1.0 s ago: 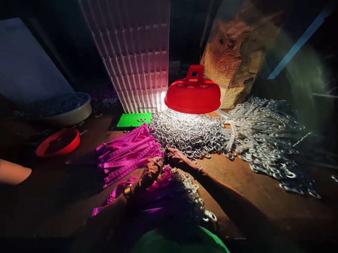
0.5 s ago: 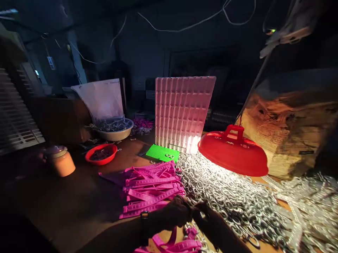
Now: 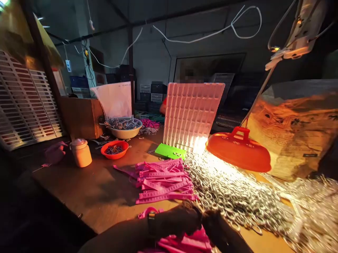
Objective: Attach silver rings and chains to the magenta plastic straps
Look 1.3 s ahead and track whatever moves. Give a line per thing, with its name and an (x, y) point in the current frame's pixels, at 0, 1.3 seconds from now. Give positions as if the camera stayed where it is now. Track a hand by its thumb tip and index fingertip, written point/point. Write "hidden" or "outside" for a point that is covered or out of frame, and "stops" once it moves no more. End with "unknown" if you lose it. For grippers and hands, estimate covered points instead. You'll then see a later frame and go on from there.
magenta plastic strap: (196, 228) outside
left hand: (196, 226)/(193, 232) outside
right hand: (207, 217)/(200, 216) outside

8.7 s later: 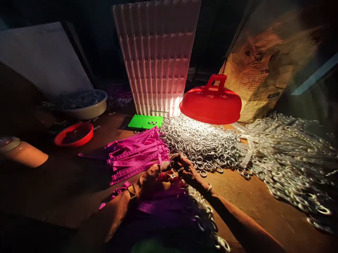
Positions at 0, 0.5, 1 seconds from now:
magenta plastic strap: hidden (166, 161) (166, 172)

